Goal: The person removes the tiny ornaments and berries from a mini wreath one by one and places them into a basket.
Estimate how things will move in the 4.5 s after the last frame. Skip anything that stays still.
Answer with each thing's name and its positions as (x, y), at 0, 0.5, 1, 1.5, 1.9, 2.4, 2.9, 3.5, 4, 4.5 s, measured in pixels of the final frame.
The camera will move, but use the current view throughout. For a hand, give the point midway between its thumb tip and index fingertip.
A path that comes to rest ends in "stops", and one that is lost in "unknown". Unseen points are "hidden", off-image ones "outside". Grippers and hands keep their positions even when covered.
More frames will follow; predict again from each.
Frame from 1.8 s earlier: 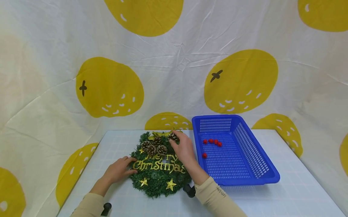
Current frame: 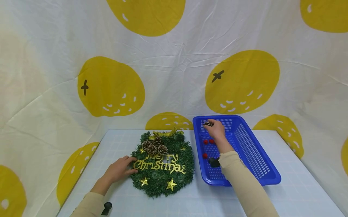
white-tipped brown pine cone: (208, 124) (208, 129) (208, 130) (206, 133) (205, 140) (207, 147) stops
right hand: (207, 123) (207, 129) (206, 131) (205, 134) (204, 134) (200, 127) (187, 123) (173, 130) (167, 138) (163, 147)

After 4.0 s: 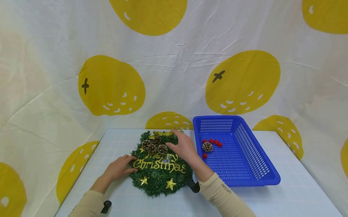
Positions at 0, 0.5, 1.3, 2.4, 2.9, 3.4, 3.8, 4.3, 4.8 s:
right hand: (168, 137) (163, 146) (161, 149) (159, 151) (159, 150) (159, 150) (160, 149) (161, 147) (163, 144)

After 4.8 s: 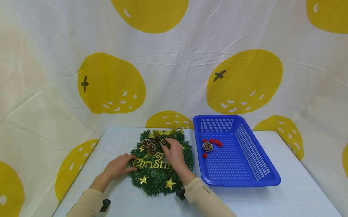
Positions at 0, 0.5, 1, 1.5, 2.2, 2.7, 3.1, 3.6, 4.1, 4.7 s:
white-tipped brown pine cone: (165, 143) (168, 134) (174, 124) (183, 119) (194, 117) (203, 118) (206, 121) (206, 126) (204, 128) (203, 132)
right hand: (162, 143) (164, 134) (170, 123) (179, 117) (190, 116) (200, 116) (204, 120) (204, 126) (202, 129) (201, 133)

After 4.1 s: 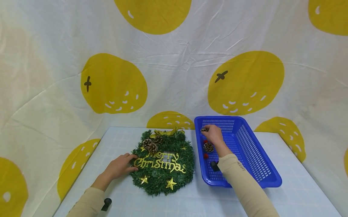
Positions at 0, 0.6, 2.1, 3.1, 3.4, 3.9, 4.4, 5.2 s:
white-tipped brown pine cone: (206, 129) (204, 132) hidden (205, 139) stops
right hand: (203, 130) (203, 133) (185, 120) (161, 133) (156, 139) (151, 148) (149, 151) (148, 150)

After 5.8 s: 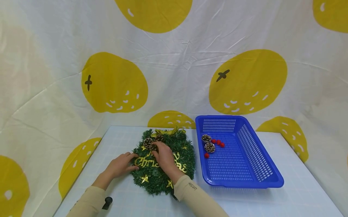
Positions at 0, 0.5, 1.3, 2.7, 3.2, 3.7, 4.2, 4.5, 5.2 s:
white-tipped brown pine cone: (154, 146) (156, 142) (164, 129) (195, 116) (205, 117) (209, 124) (206, 128) (208, 129) (212, 133)
right hand: (150, 148) (153, 142) (161, 128) (192, 114) (202, 116) (207, 124) (205, 130) (205, 128) (196, 118)

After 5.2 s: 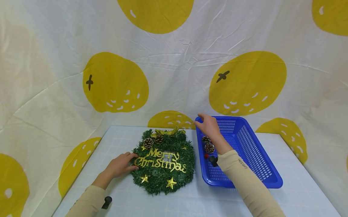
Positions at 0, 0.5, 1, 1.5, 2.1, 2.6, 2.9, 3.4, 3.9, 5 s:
right hand: (196, 119) (179, 119) (164, 125) (158, 134) (157, 139) stops

